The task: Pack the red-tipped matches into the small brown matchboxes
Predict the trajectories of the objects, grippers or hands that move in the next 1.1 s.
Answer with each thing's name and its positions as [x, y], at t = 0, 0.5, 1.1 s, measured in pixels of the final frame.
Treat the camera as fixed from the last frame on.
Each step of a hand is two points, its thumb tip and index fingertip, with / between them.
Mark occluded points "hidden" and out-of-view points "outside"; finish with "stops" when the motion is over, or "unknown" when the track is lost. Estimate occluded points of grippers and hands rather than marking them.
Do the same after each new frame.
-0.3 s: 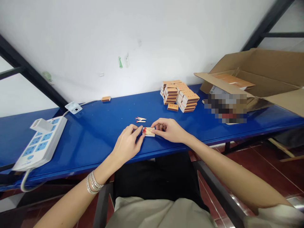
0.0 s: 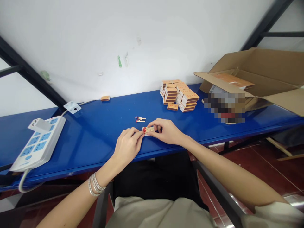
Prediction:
left hand: [144, 135]/[143, 134] [140, 122]/[140, 115] [141, 120]/[139, 121]
right hand: [147, 133]/[148, 130] [141, 122]/[141, 118] [144, 119]/[145, 120]

